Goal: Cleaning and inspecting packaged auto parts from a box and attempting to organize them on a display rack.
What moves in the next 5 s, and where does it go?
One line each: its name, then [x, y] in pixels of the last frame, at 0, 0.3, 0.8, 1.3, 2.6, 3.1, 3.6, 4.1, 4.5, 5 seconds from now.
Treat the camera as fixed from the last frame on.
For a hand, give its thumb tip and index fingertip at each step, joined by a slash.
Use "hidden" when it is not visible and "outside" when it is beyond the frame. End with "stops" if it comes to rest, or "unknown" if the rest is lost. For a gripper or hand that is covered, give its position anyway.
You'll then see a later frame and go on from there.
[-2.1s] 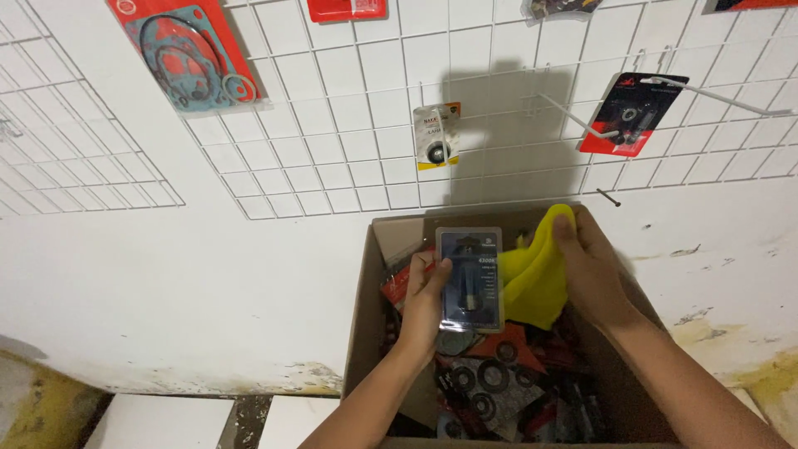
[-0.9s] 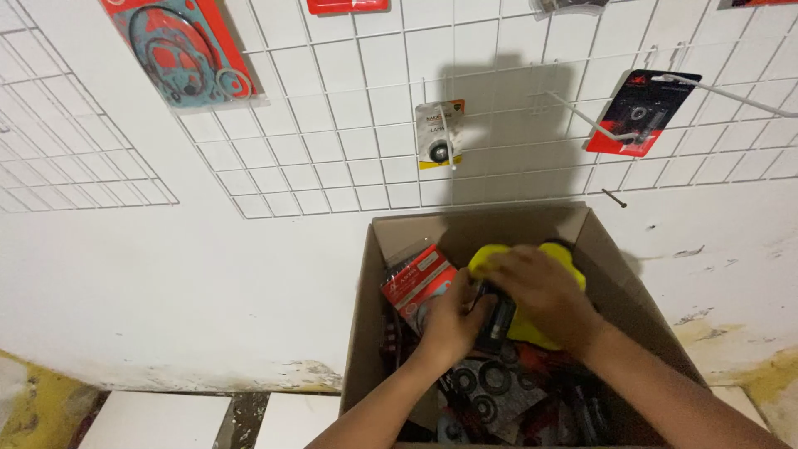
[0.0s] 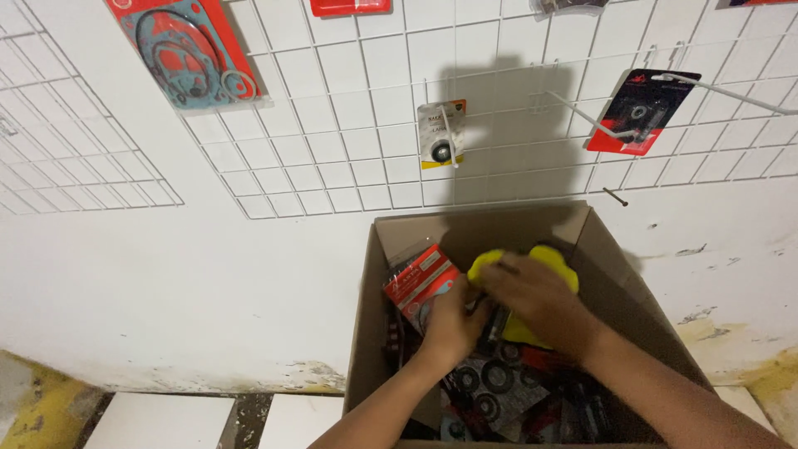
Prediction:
blue blister pack with light bulb: [491, 317] [492, 316] [493, 308] [489, 304] [473, 287] [485, 290] [481, 291] [487, 298] [489, 306] [465, 280]
yellow cleaning cloth: [529, 292] [528, 289] [527, 327] [544, 315] [529, 308] [525, 316] [523, 320] [524, 322] [525, 321] [507, 348]
left hand: [495, 300]/[488, 291] [496, 301]/[483, 293] [497, 304]/[487, 293] [482, 293]/[470, 268] [474, 270]/[443, 249] [483, 285]/[476, 264] [483, 283]/[473, 266] [480, 294]/[479, 270] [493, 289]/[484, 265] [449, 265]/[452, 246]
right hand: [494, 286]/[478, 276] [495, 279]/[482, 272] [520, 262]/[498, 261] [531, 254]/[507, 260] [509, 274]/[491, 266] [503, 273]/[487, 265] [514, 268]/[496, 259] [487, 284]/[467, 282] [498, 272]/[478, 266] [510, 278]/[491, 265]

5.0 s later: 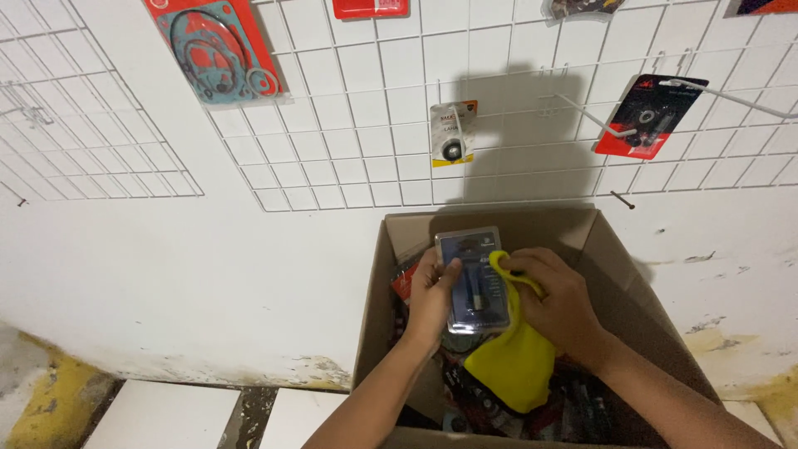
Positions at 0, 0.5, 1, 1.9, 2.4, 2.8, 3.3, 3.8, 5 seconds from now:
blue blister pack with light bulb: [473, 279] [471, 291] [458, 286] [452, 282] [464, 290] [445, 276] [476, 304] [481, 307] [488, 303]
yellow cleaning cloth: [512, 347] [512, 346] [505, 366] [514, 372] [506, 355] [505, 359] [523, 333] stops
left hand: [457, 264]/[460, 246] [455, 265]/[462, 256] [439, 253]/[452, 253] [433, 253]/[441, 253] [450, 258]/[455, 260] [415, 246]/[432, 255] [466, 263]/[475, 273] [475, 261]/[481, 279] [472, 268]/[486, 268]
right hand: [517, 278]/[499, 265] [521, 298]/[506, 275] [503, 298]/[502, 270] [497, 307]/[493, 292] [506, 290]/[502, 276] [494, 304]/[490, 289] [525, 273]/[500, 266] [535, 271]/[517, 267] [511, 286]/[488, 283]

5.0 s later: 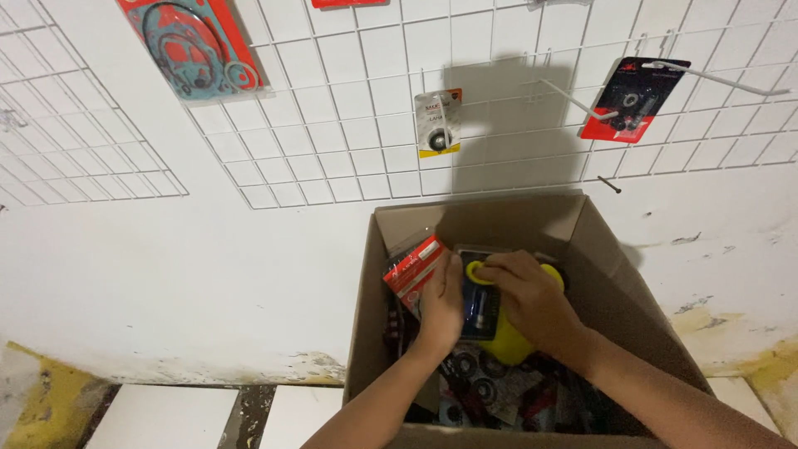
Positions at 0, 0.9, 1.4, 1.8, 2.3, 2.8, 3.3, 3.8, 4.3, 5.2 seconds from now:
blue blister pack with light bulb: [478, 294] [491, 301] [491, 292] [486, 287] [481, 286] [458, 264] [450, 259] [471, 275] [469, 273] [437, 238]
yellow cleaning cloth: [515, 319] [524, 310] [520, 318] [512, 323] [520, 317] [507, 344] [508, 349] [514, 297] [513, 337] [493, 344]
left hand: [459, 260]/[474, 260] [484, 278]/[487, 264] [476, 277]/[484, 269] [468, 275]/[475, 268] [457, 264]/[469, 263] [428, 252]/[439, 240] [413, 250]/[422, 251] [451, 251]/[441, 247] [444, 254]/[450, 248] [384, 241]/[436, 222]
right hand: [499, 276]/[476, 274] [503, 254]/[487, 251] [521, 254]/[506, 248] [513, 256]/[499, 251] [520, 252]/[513, 245] [497, 269]/[492, 268] [501, 268]/[492, 272] [510, 252]/[501, 238] [505, 268]/[480, 259] [503, 288]/[489, 275]

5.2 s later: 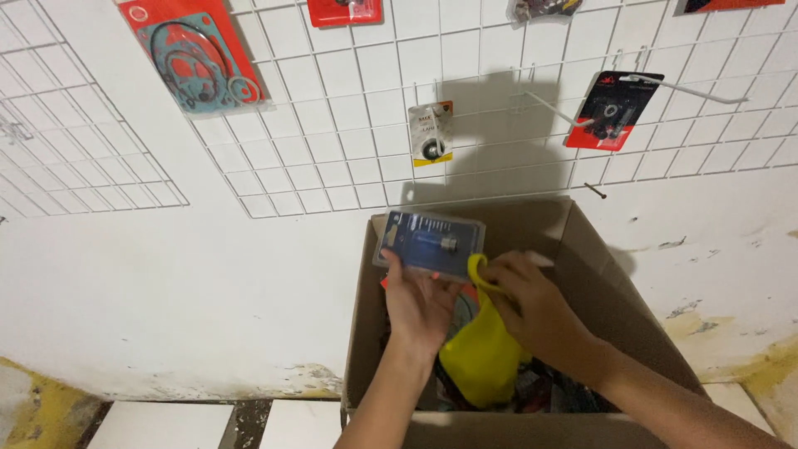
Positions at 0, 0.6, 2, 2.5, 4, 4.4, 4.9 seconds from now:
blue blister pack with light bulb: [430, 244] [428, 288] [463, 300] [461, 300] [467, 306] [470, 308] [476, 305]
yellow cleaning cloth: [484, 344] [508, 350] [514, 365] [500, 361] [498, 368] [501, 370] [502, 363]
left hand: [381, 247]/[429, 230] [390, 295]/[431, 276] [434, 322]/[411, 293] [436, 330]/[429, 312] [435, 317]/[450, 299] [435, 322]/[448, 302] [441, 323]/[454, 303]
right hand: [492, 291]/[480, 278] [494, 321]/[477, 307] [527, 326]/[529, 294] [502, 346]/[498, 326] [508, 345]/[496, 318] [511, 339]/[499, 316] [483, 364]/[472, 336]

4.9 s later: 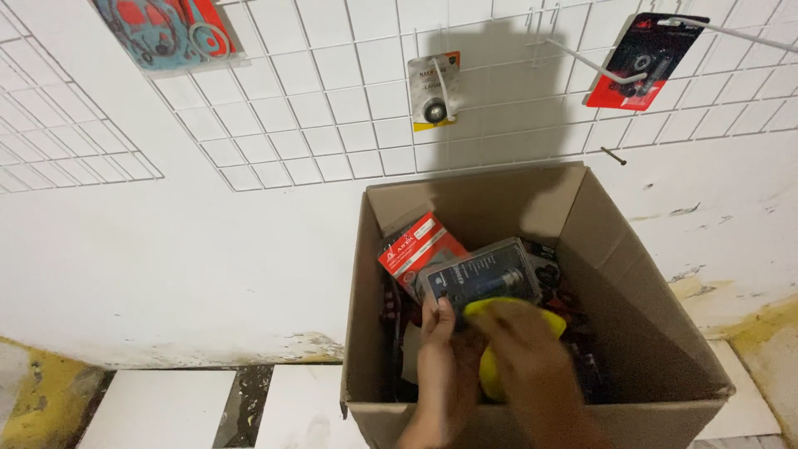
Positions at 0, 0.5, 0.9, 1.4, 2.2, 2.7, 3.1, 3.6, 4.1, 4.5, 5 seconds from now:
blue blister pack with light bulb: [480, 282] [483, 285] [491, 289] [495, 294] [443, 283] [455, 273] [460, 271] [462, 278] stops
yellow cleaning cloth: [509, 344] [514, 344] [540, 331] [544, 338] [519, 350] [512, 348] [508, 352] [519, 349] [529, 345] [525, 352] [557, 354]
left hand: [442, 302]/[456, 280] [439, 304]/[453, 281] [449, 303]/[462, 285] [452, 302]/[468, 288] [452, 307]/[454, 288] [458, 305]/[462, 282] [462, 309]/[463, 284] [463, 309]/[470, 293] [460, 305]/[472, 292] [463, 310]/[475, 289] [458, 316]/[452, 281]
right hand: [488, 345]/[477, 317] [487, 356]/[475, 331] [555, 288]/[538, 267] [562, 284]/[543, 260] [535, 319]/[531, 276] [527, 320]/[517, 297] [514, 336]/[505, 311] [549, 314]/[529, 297] [550, 334]/[524, 304] [553, 337]/[533, 307] [587, 305]/[568, 280]

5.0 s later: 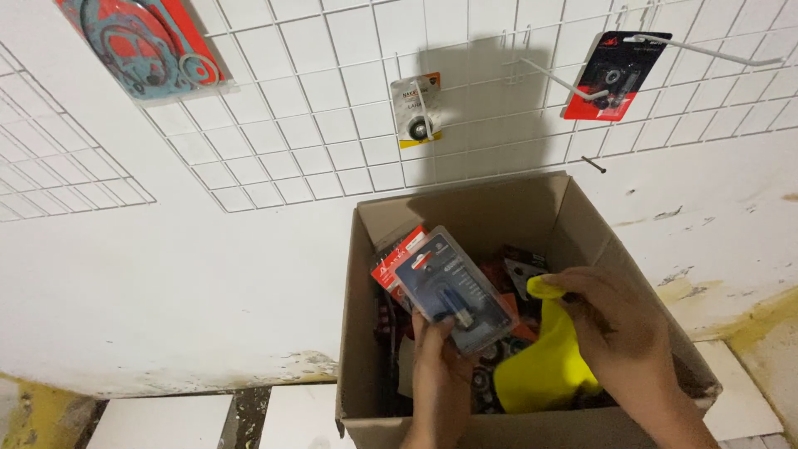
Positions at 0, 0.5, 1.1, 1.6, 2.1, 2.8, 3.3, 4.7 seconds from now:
blue blister pack with light bulb: [454, 291] [491, 309] [496, 320] [494, 313] [495, 319] [493, 303] [490, 313] [499, 324]
yellow cleaning cloth: [545, 359] [530, 357] [530, 350] [536, 351] [545, 350] [551, 338] [531, 352] [539, 352]
left hand: [448, 325]/[441, 291] [474, 325]/[468, 295] [474, 326]/[481, 308] [464, 315]/[462, 291] [467, 315]/[470, 292] [484, 320]/[469, 285] [487, 333]/[464, 288] [495, 347]/[479, 300]
right hand: [571, 310]/[552, 285] [534, 308]/[511, 283] [536, 325]/[517, 299] [549, 302]/[531, 285] [557, 284]/[535, 272] [561, 285]/[545, 264] [538, 299]/[520, 280] [532, 284]/[513, 268]

